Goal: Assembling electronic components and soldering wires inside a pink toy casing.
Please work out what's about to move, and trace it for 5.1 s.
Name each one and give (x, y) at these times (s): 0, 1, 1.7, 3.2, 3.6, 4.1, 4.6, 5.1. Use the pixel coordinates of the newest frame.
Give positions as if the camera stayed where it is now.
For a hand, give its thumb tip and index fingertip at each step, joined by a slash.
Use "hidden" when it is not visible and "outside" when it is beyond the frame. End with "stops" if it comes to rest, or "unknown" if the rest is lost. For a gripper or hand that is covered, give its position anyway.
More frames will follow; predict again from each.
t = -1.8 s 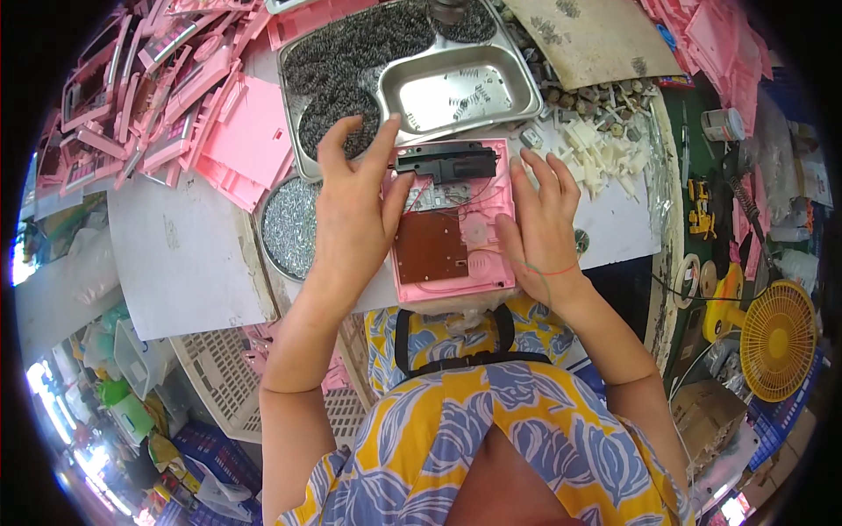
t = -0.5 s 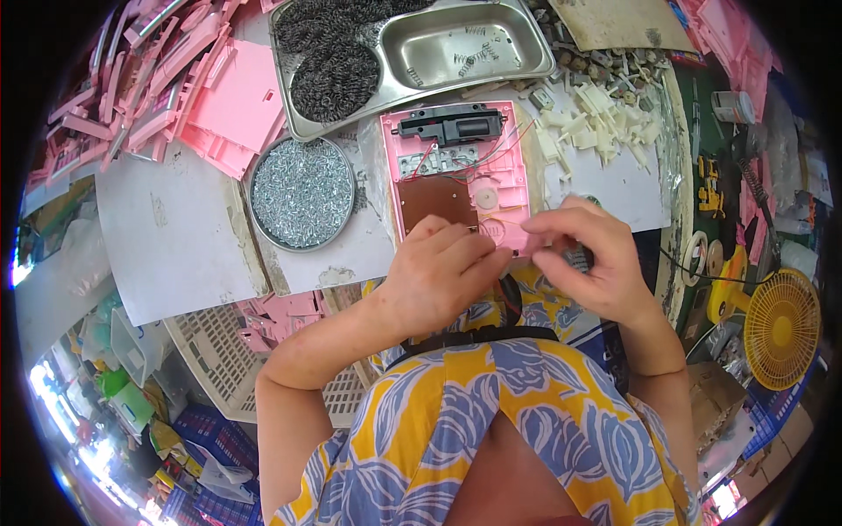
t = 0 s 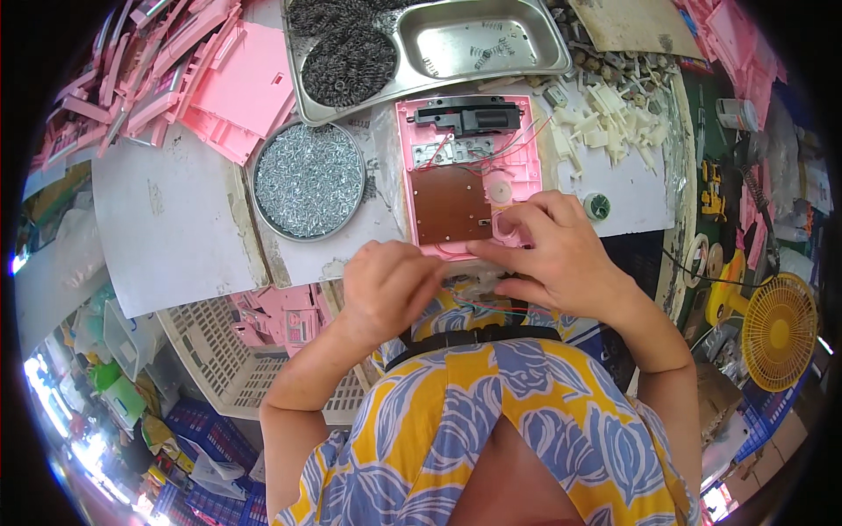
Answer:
white plastic latch: hidden hidden hidden hidden hidden (625, 195) (536, 261) (568, 201)
left hand: (434, 271)/(434, 264) (431, 273)/(430, 257) (434, 276)/(431, 260) (418, 276)/(422, 259) (483, 35)/(478, 31) (423, 103)/(428, 73) (467, 236)/(464, 226) (493, 253)/(498, 206)
right hand: (503, 286)/(486, 242) (498, 217)/(502, 195) outside (542, 224)/(555, 211) (591, 160)/(598, 155) (601, 218)/(607, 181) (545, 283)/(538, 258) (575, 219)/(568, 187)

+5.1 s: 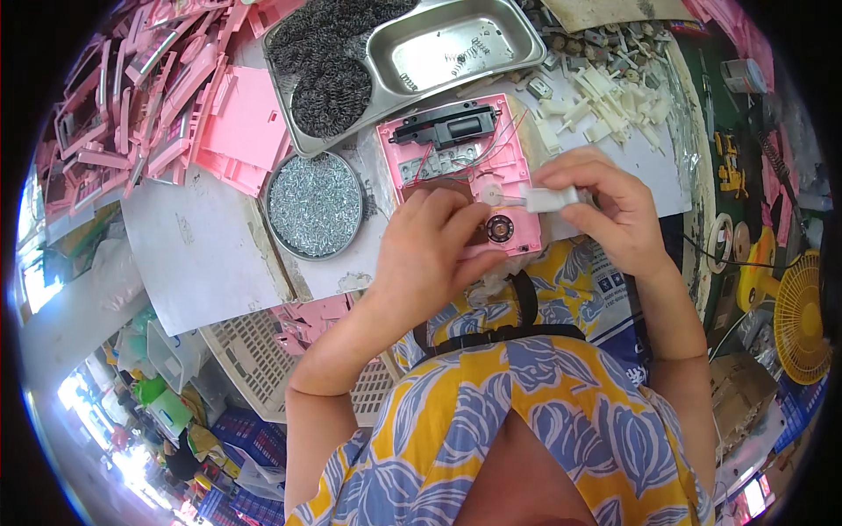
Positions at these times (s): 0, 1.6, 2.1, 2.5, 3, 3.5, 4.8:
white plastic latch: (545, 200) (507, 193) stops
small silver motor: hidden (556, 114) (583, 205) (644, 176) (648, 177) (629, 184) (534, 219)
left hand: (490, 257)/(486, 211) (471, 218)/(465, 187) (547, 197)/(542, 195) (522, 85)/(517, 84) (530, 86)/(527, 80) (553, 96)/(555, 83) (498, 217)/(523, 214)
right hand: (563, 216)/(551, 183) (552, 121)/(561, 100) (578, 225)/(584, 174) (632, 195)/(641, 151) (635, 199)/(645, 152) (631, 209)/(627, 164) (540, 244)/(530, 191)

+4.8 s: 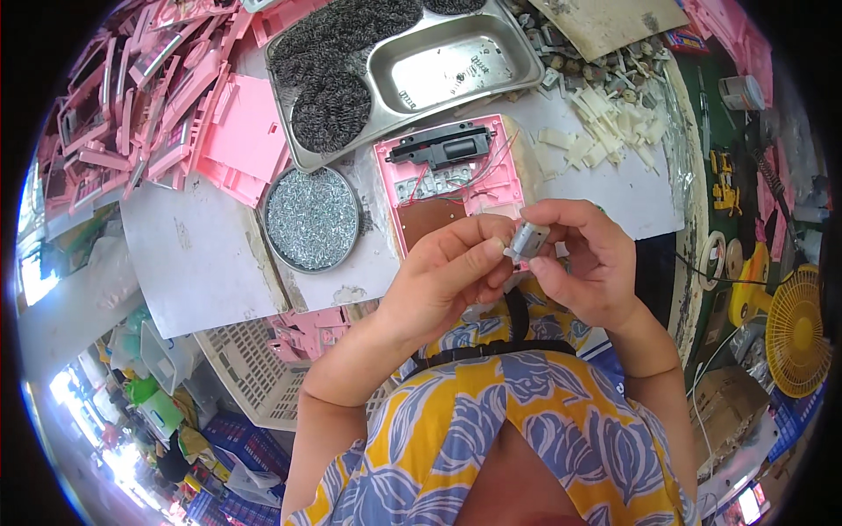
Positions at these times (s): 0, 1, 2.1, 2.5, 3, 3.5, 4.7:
small silver motor: (528, 242) (502, 249) (496, 258) (565, 212) (500, 183) (495, 177) (495, 175)
thin white wire: hidden hidden hidden hidden (408, 205) (422, 195) (421, 197)
left hand: (491, 239)/(516, 236) (478, 259)/(475, 236) (474, 265)/(473, 252) (483, 189)/(474, 174) (425, 200)/(422, 200) (425, 194)/(418, 195) (440, 199)/(433, 191)
right hand: (532, 266)/(524, 214) (515, 259)/(506, 240) (513, 266)/(508, 251) (569, 227)/(570, 199) (516, 194)/(506, 170) (515, 189)/(509, 167) (502, 195)/(505, 183)

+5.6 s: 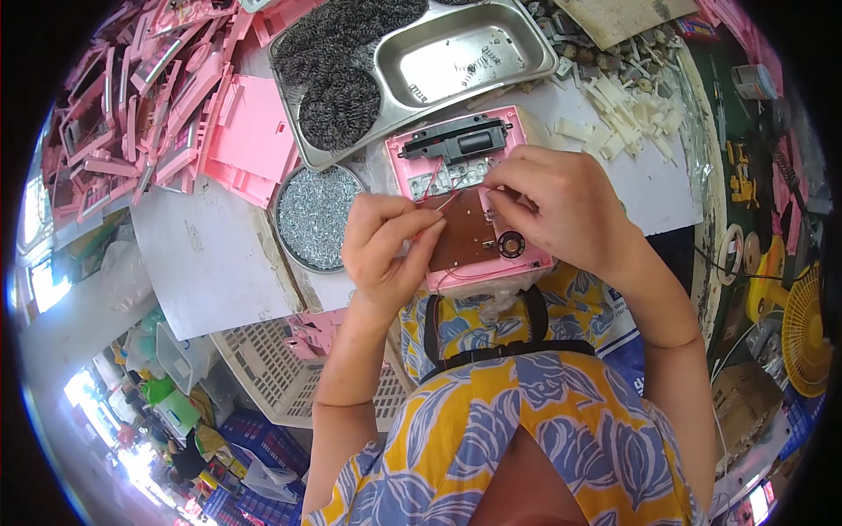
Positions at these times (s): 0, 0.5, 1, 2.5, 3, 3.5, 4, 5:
black soldering iron: (792, 188) (792, 188) (792, 188) (711, 231) (621, 235) stops
thin white wire: (450, 200) (456, 224) (519, 180) hidden (520, 177) stops
left hand: (442, 225)/(438, 217) (449, 258)/(454, 244) (448, 229)/(440, 201) (506, 187)/(504, 178) stops
right hand: (498, 195)/(500, 187) (483, 206)/(480, 199) (524, 187)/(520, 178) (718, 244)/(724, 228) (613, 250)/(623, 227) (609, 247)/(617, 223) (606, 252)/(617, 227) (612, 248)/(623, 223)

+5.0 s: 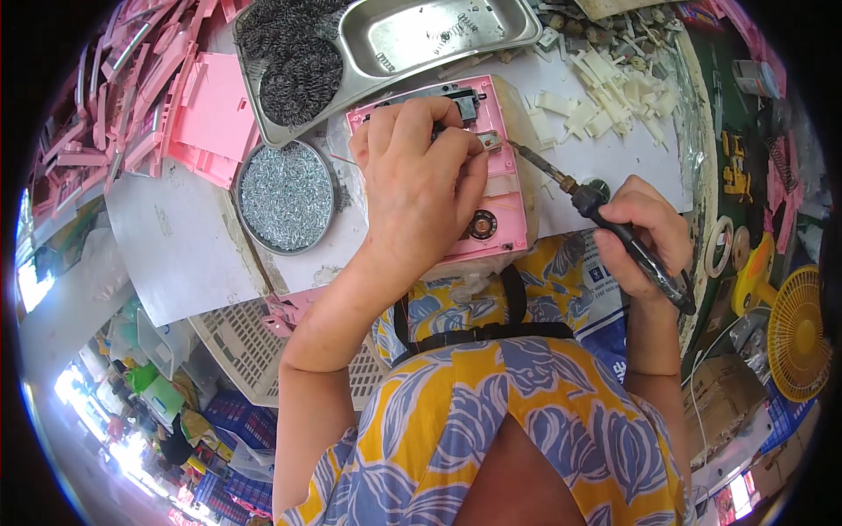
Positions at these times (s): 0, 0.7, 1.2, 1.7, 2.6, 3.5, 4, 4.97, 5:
black soldering iron: (605, 217) (596, 221) (629, 195) (630, 195) (599, 204) (620, 199) (622, 182) (450, 97) (451, 97)
thin white wire: (496, 149) (494, 150) (495, 149) (495, 150) hidden hidden (476, 159) stops
thin red wire: hidden hidden hidden hidden hidden hidden (393, 153) (435, 147) (436, 147)
left hand: (473, 159)/(470, 150) (478, 159)/(473, 150) (476, 158)/(473, 152) (476, 159)/(472, 153) (480, 152)/(472, 146) (480, 151)/(474, 139) (381, 172)/(376, 161) (439, 159)/(443, 151) (439, 158)/(441, 151)
right hand: (594, 231)/(607, 206) (588, 229)/(595, 208) (622, 210)/(633, 181) (621, 211)/(632, 184) (587, 223)/(599, 192) (611, 216)/(625, 185) (626, 200)/(638, 166) (459, 141)/(441, 70) (462, 141)/(442, 73)

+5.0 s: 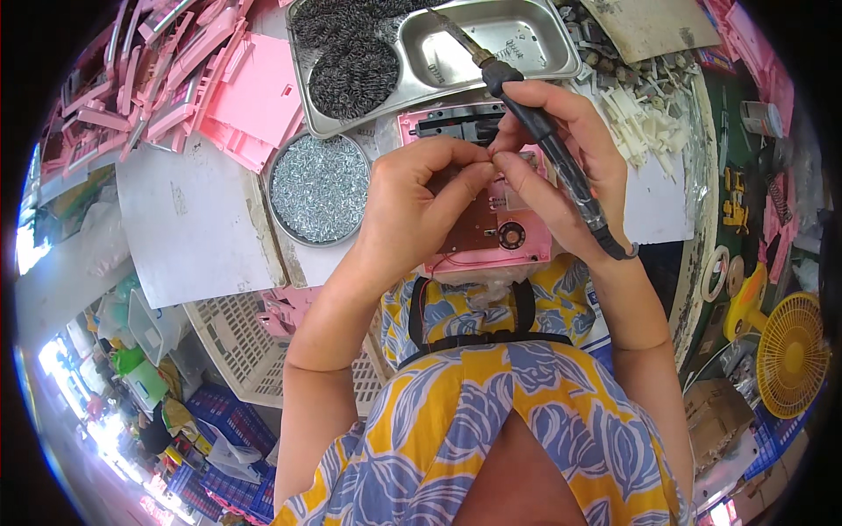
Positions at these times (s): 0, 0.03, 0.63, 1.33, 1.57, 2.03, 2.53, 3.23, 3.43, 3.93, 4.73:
black soldering iron: (533, 118) (533, 119) (616, 158) (581, 216) (580, 213) (587, 216) (576, 209) (576, 207) (593, 214) (611, 215) (613, 214)
thin red wire: (492, 158) (492, 158) (477, 151) (477, 146) stops
left hand: (481, 170)/(484, 163) (481, 169)/(483, 163) (470, 159)/(462, 154) (472, 156)/(460, 160) (473, 155)/(461, 159) (473, 153)/(460, 158) stops
right hand: (506, 156)/(504, 91) (507, 156)/(505, 94) (588, 174)/(604, 130) (569, 225)/(574, 195) (566, 224)/(569, 196) (575, 225)/(574, 203) (566, 215)/(563, 191) (568, 215)/(565, 190) (582, 224)/(584, 197) (600, 226)/(605, 198) (599, 226)/(606, 197)

